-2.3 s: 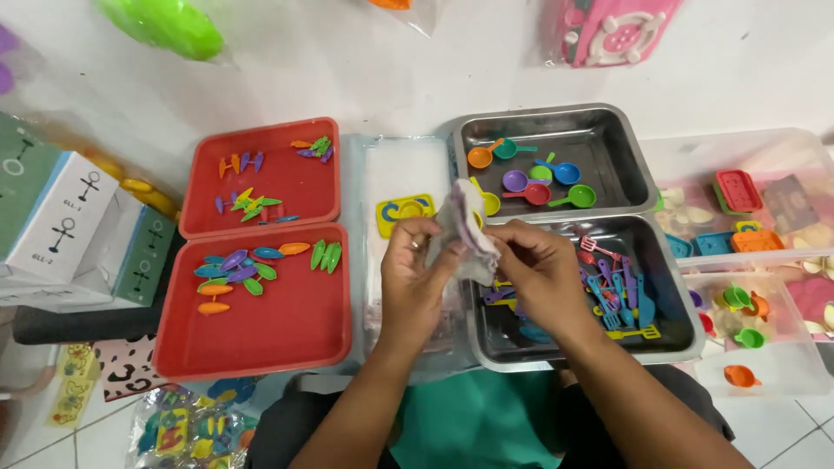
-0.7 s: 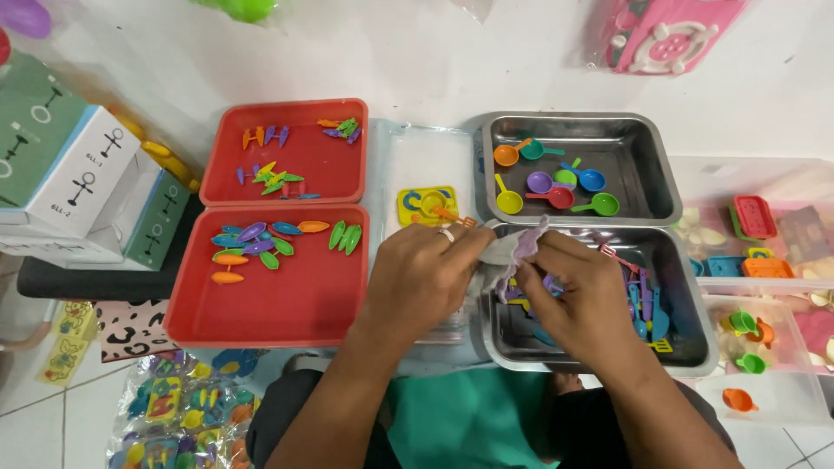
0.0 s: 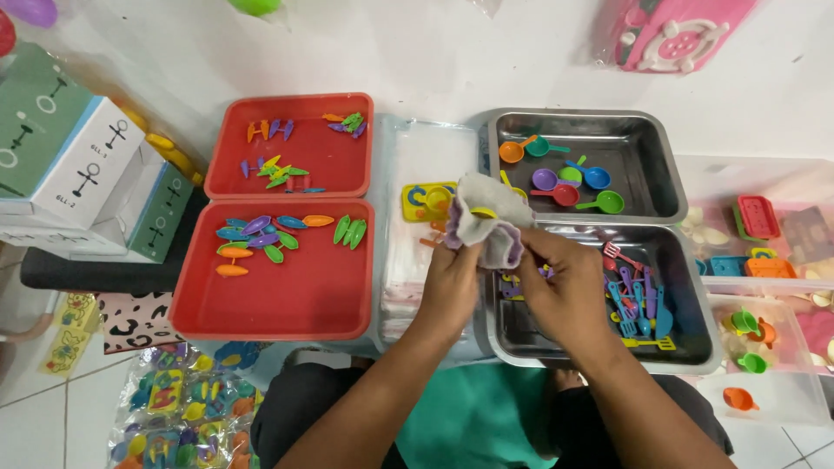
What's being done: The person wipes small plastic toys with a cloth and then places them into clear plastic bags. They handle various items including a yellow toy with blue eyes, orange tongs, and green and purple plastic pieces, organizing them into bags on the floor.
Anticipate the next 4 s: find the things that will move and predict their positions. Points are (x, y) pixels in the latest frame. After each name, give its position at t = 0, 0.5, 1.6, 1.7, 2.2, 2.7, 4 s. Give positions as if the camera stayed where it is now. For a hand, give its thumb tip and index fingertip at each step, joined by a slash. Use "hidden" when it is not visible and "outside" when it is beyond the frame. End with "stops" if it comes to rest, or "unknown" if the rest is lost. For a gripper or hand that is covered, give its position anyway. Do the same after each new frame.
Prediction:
grey and purple cloth: (487, 221) (492, 241) (495, 260) (494, 252) (491, 243) (480, 219) (414, 181)
yellow toy pan: (483, 214) hidden hidden hidden hidden hidden (531, 232)
left hand: (476, 233)/(497, 223) (485, 247)/(486, 230) (475, 257)/(502, 240) (478, 256)/(496, 231) (493, 239)/(497, 221) (470, 228)/(488, 214) (409, 197)/(408, 161)
right hand: (523, 250)/(498, 239) (522, 269)/(500, 281) (523, 255)/(510, 257) (521, 252)/(511, 257) (524, 257)/(507, 249) (511, 253)/(507, 247) (547, 233)/(537, 209)

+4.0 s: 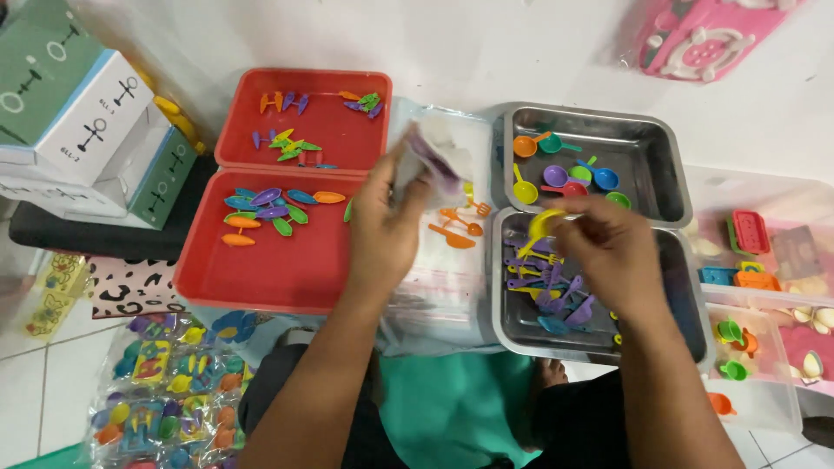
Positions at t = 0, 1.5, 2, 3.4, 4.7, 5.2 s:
grey and purple cloth: (435, 167) (549, 211) (548, 214) (521, 220) (535, 233) (541, 240)
yellow toy pan: (541, 227) (450, 260) (450, 260) hidden hidden hidden
purple toy vegetable pair: (294, 102) (294, 102) hidden (527, 205) hidden hidden
right hand: (556, 229)/(548, 204) (563, 214)/(564, 189) (557, 222)/(556, 198) (521, 232)/(526, 204) (543, 226)/(538, 224) (535, 239)/(542, 233)

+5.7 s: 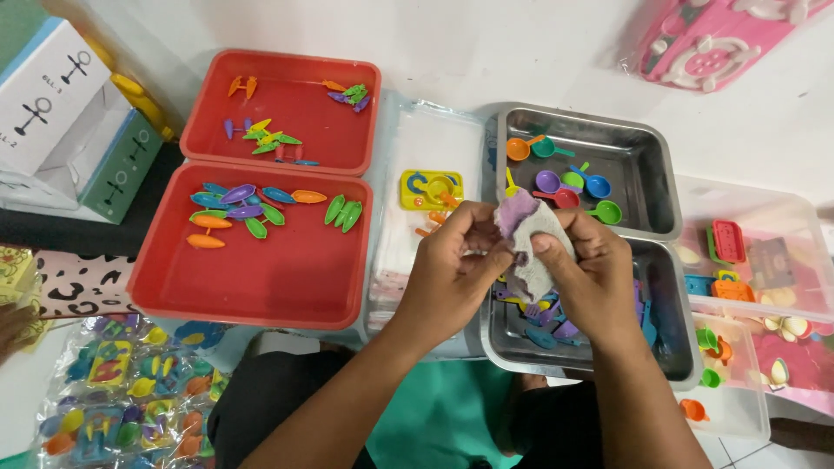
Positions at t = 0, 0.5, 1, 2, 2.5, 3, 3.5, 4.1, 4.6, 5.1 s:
grey and purple cloth: (530, 241) (550, 226) (514, 218) (524, 223) (523, 226) (525, 236) (518, 223) (507, 227) (522, 214) (527, 228)
purple toy vegetable pair: hidden (517, 232) hidden hidden hidden hidden hidden hidden (484, 203) (452, 226)
left hand: (510, 248)/(508, 231) (517, 253)/(509, 238) (500, 249)/(503, 228) (499, 252)/(513, 232) (523, 254)/(515, 221) (519, 261)/(515, 231) (511, 244)/(500, 224) (492, 231)/(485, 203) (489, 213)/(481, 202) (444, 230)/(444, 210)
right hand: (524, 237)/(526, 238) (583, 210)/(562, 223) (525, 241)/(519, 219) (527, 228)/(525, 220) (534, 226)/(522, 231) (527, 233)/(524, 243) (528, 230)/(525, 225) (523, 223)/(510, 223) (555, 207)/(531, 203) (555, 219)/(535, 195)

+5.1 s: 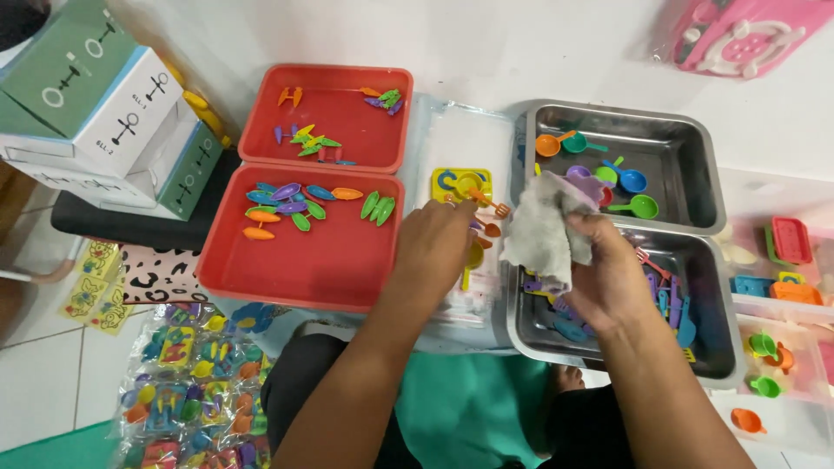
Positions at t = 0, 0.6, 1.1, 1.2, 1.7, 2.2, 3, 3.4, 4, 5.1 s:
grey and purple cloth: (547, 229) (558, 212) (539, 210) (545, 209) (549, 216) (542, 252) (536, 275) (547, 269) (535, 270) (548, 265)
purple toy vegetable pair: (476, 229) (458, 242) stops
green toy vegetable pair: (308, 215) (296, 220) (287, 224) (285, 225) hidden hidden hidden hidden hidden (522, 232)
left hand: (469, 233)/(470, 214) (357, 201)/(360, 186) (300, 218)/(293, 216) (308, 214)/(299, 206) (534, 234)/(542, 229) (534, 246)/(531, 238) (518, 255)/(525, 259) (521, 251)/(529, 239) (507, 245)/(517, 208) (538, 261)/(544, 228)
right hand: (574, 220)/(556, 198) (605, 216)/(570, 190) (584, 212)/(556, 193) (589, 213)/(561, 188) (624, 235)/(555, 186) (541, 266)/(547, 253) (535, 265)/(537, 287) (525, 256)/(534, 270) (538, 255)/(538, 268) (554, 241)/(535, 258)

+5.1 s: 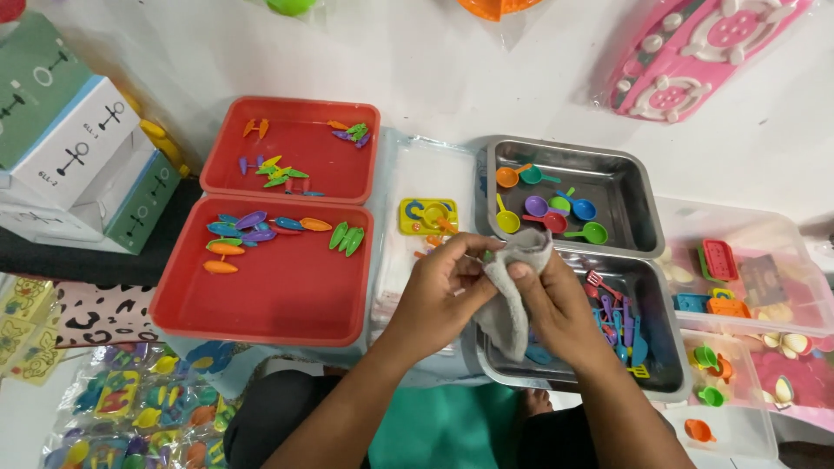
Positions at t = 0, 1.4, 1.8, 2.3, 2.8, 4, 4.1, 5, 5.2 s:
grey and purple cloth: (512, 287) (524, 277) (532, 285) (527, 283) (510, 287) (552, 266) (547, 268) (504, 265) (502, 271)
green toy vegetable pair: (489, 257) (518, 261) (522, 264) (511, 264) (501, 259) (421, 245) stops
left hand: (503, 283)/(507, 251) (516, 281)/(514, 272) (483, 276)/(502, 254) (499, 277)/(502, 237) (501, 278)/(502, 232) (478, 251)/(461, 211) (525, 287)/(484, 213) (500, 263)/(494, 250) (500, 265)/(489, 254)
right hand: (517, 263)/(500, 279) (521, 280)/(528, 264) (539, 264)/(523, 286) (536, 254)/(520, 284) (500, 276)/(498, 264) (576, 234)/(556, 219) (570, 240)/(549, 223) (519, 268)/(535, 252) (520, 264)/(531, 247)

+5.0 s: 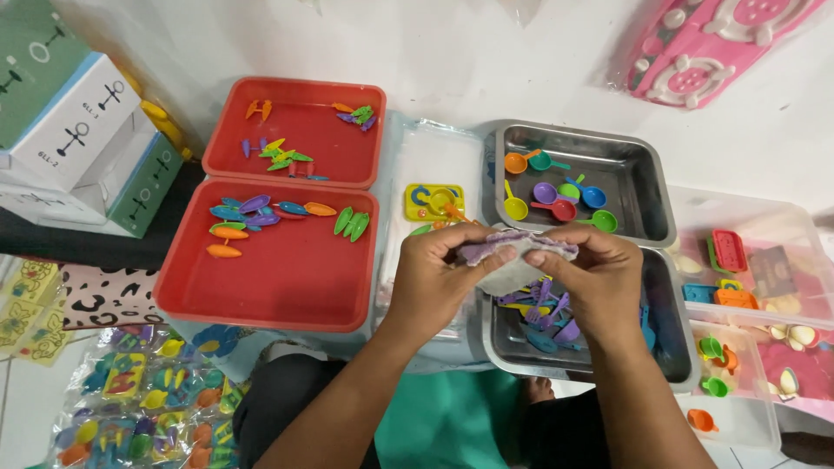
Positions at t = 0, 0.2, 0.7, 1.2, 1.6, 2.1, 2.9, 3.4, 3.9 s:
grey and purple cloth: (513, 258) (512, 264) (503, 261) (498, 263) (514, 286) (510, 264) (465, 147) stops
yellow toy pan: hidden hidden hidden hidden hidden hidden (429, 261) (429, 261) (419, 219)
clear plastic bag: hidden hidden hidden hidden (426, 302) (426, 302) (426, 302) (419, 279) (405, 279)
left hand: (510, 257)/(504, 243) (510, 259)/(498, 247) (506, 257)/(483, 250) (503, 263)/(494, 251) (495, 303)/(473, 308) (470, 261)/(471, 237) (411, 290)/(420, 294) (421, 304)/(434, 314) (411, 275)/(422, 277)
right hand: (527, 261)/(544, 245) (529, 257)/(541, 240) (536, 262)/(530, 244) (526, 273)/(521, 251) (535, 276)/(534, 254) (540, 253)/(544, 244) (478, 184)/(486, 147) (439, 243)/(432, 237) (438, 237)/(440, 227)

